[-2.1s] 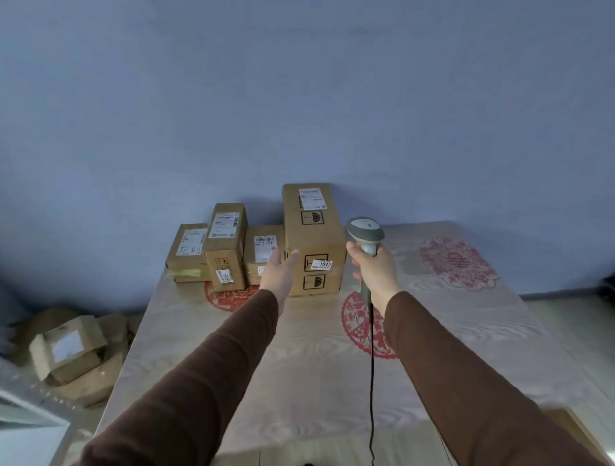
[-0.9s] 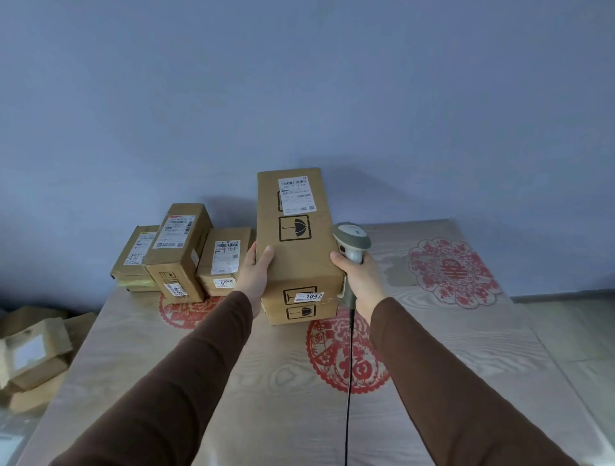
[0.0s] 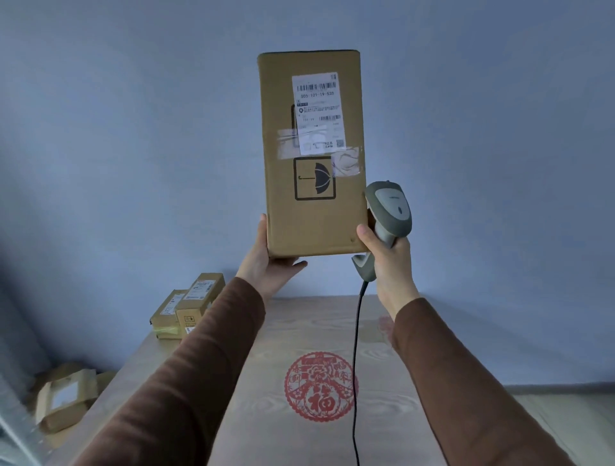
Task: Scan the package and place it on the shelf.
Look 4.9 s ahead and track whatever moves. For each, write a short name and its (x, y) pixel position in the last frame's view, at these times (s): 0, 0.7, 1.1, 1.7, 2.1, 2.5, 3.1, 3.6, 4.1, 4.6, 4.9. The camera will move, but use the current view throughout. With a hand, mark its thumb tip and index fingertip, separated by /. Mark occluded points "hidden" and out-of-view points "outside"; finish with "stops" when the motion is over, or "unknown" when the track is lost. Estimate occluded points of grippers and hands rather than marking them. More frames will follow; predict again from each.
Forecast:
grey corded barcode scanner: (385, 229) (379, 206) (367, 202) (356, 192) (349, 202) (346, 170) (305, 133) (312, 137) (337, 211) (236, 249) (82, 335)
large cardboard box with umbrella symbols: (313, 154) (308, 113) (284, 107) (278, 115) (267, 127) (261, 137) (264, 139) (267, 141) (232, 131) (103, 176) outside
left hand: (270, 216)/(295, 224) (267, 196)/(276, 198) (248, 198)/(263, 196) (244, 207)/(255, 202) (235, 218)/(249, 210) (234, 222)/(245, 216) (238, 222)/(244, 215) (238, 224)/(243, 216) (209, 223)/(223, 219) (73, 269)/(100, 267) outside
right hand: (357, 227)/(366, 214) (348, 206)/(360, 190) (335, 205)/(344, 185) (331, 189)/(333, 187) (325, 198)/(325, 191) (318, 163)/(321, 185) (281, 130)/(294, 145) (289, 133)/(299, 152) (311, 201)/(314, 204) (202, 253)/(217, 238) (30, 349)/(56, 335)

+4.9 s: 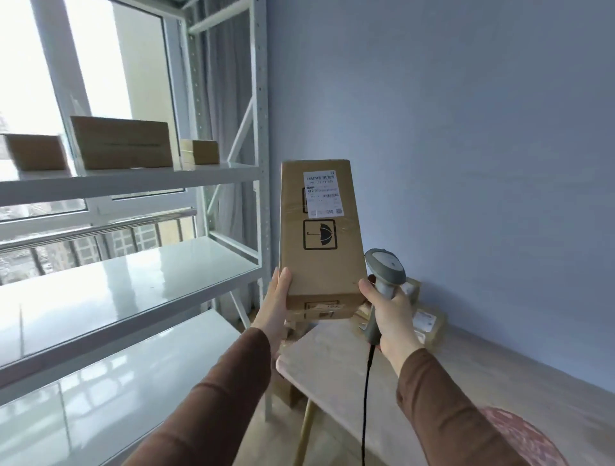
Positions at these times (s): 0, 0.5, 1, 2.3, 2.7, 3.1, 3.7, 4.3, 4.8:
grey corded barcode scanner: (383, 286) (167, 299) (78, 272) (120, 256) (248, 295) (394, 329) (453, 330) (441, 333) (449, 338)
large cardboard box with umbrella symbols: (321, 238) (88, 297) outside outside outside hidden hidden hidden hidden
small flat cardboard box with number sticker: (426, 325) (426, 325) (426, 325) (426, 325) (426, 325) (426, 325) (426, 325) (413, 334) (419, 337)
left hand: (287, 267)/(294, 266) (55, 304)/(75, 309) outside (64, 246)/(64, 239) (213, 286)/(220, 284) (344, 307)/(347, 309) (404, 318)/(399, 318) (414, 322)/(398, 317) (417, 327)/(404, 321)
right hand: (358, 281)/(367, 279) (142, 294)/(152, 294) (53, 269)/(62, 274) (99, 253)/(112, 253) (237, 283)/(242, 289) (381, 316)/(383, 322) (439, 324)/(442, 327) (430, 328)/(433, 330) (439, 332)/(441, 334)

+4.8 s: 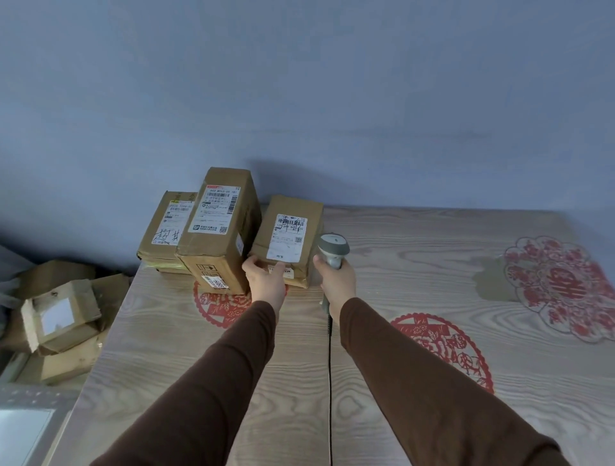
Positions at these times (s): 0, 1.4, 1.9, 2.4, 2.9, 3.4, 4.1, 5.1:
grey corded barcode scanner: (332, 259) (565, 337) hidden hidden hidden hidden hidden hidden
small flat cardboard box with number sticker: (287, 239) (429, 231) outside outside outside outside hidden hidden
left hand: (282, 263)/(258, 257) (431, 312)/(399, 280) outside unknown
right hand: (316, 257)/(319, 256) (515, 337)/(521, 319) unknown

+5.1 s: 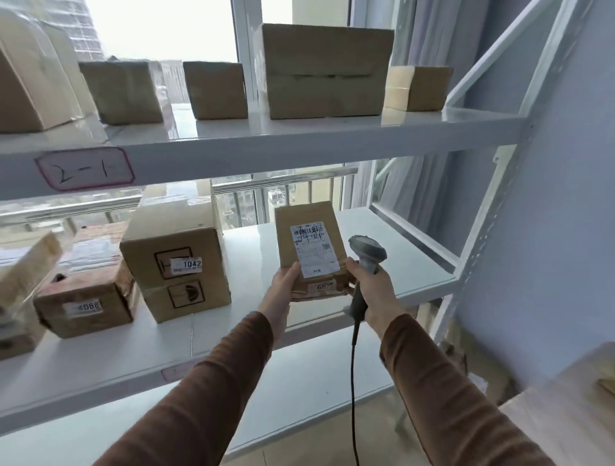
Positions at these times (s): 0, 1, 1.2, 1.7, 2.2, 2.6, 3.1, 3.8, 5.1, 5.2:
grey corded barcode scanner: (367, 265) (294, 244) (301, 240) (370, 247) outside outside outside outside hidden hidden
small flat cardboard box with number sticker: (311, 250) (261, 243) stops
left hand: (300, 262)/(308, 266) (246, 240)/(235, 244) (250, 236)/(226, 236) (328, 238)/(315, 224) (557, 327)/(534, 306) outside outside outside unknown
right hand: (346, 259)/(349, 260) (279, 240)/(281, 243) (288, 236)/(291, 240) (357, 240)/(358, 248) outside outside outside outside unknown

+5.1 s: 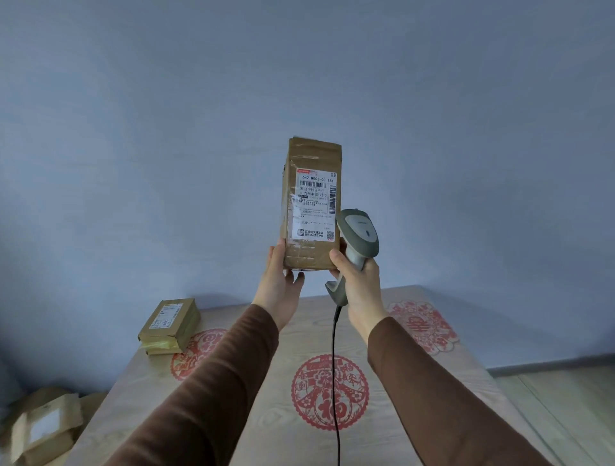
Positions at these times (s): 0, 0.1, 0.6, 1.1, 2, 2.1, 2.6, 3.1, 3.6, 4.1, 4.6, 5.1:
grey corded barcode scanner: (356, 252) (356, 251) (346, 246) (327, 226) (312, 222) (312, 222) (323, 255) (229, 288) outside outside outside outside
long narrow cardboard box with red-marked label: (312, 204) (312, 201) (303, 195) (280, 194) (283, 200) (283, 200) (266, 202) (168, 240) outside outside outside outside
left hand: (284, 240)/(292, 240) (284, 237)/(300, 240) (274, 232)/(309, 234) (254, 234)/(292, 235) (260, 243)/(294, 239) (260, 242)/(294, 240) (244, 244)/(280, 245) (134, 294)/(163, 285) outside outside outside outside
right hand: (329, 252)/(335, 242) (329, 251)/(335, 241) (319, 249)/(325, 236) (305, 221)/(309, 232) (293, 206)/(296, 217) (294, 207)/(296, 217) (298, 251)/(309, 240) (199, 292)/(216, 275) outside outside outside outside

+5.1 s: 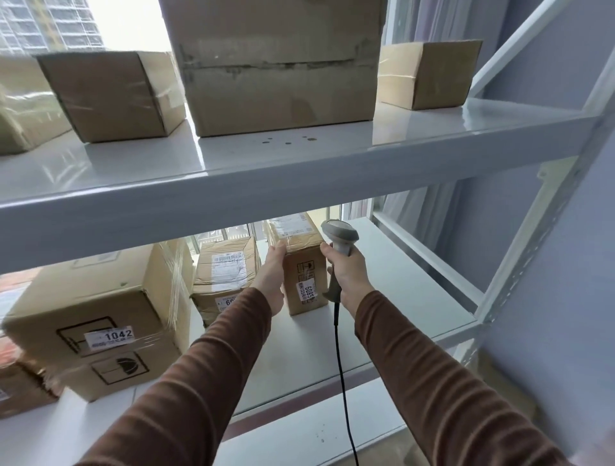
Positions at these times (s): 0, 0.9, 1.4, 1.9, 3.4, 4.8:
grey corded barcode scanner: (340, 249) outside outside outside hidden hidden
long narrow cardboard box with red-marked label: (299, 259) (322, 293) hidden hidden hidden hidden
left hand: (283, 239)/(285, 244) (581, 392)/(561, 360) outside outside unknown
right hand: (323, 244)/(326, 243) outside outside outside unknown

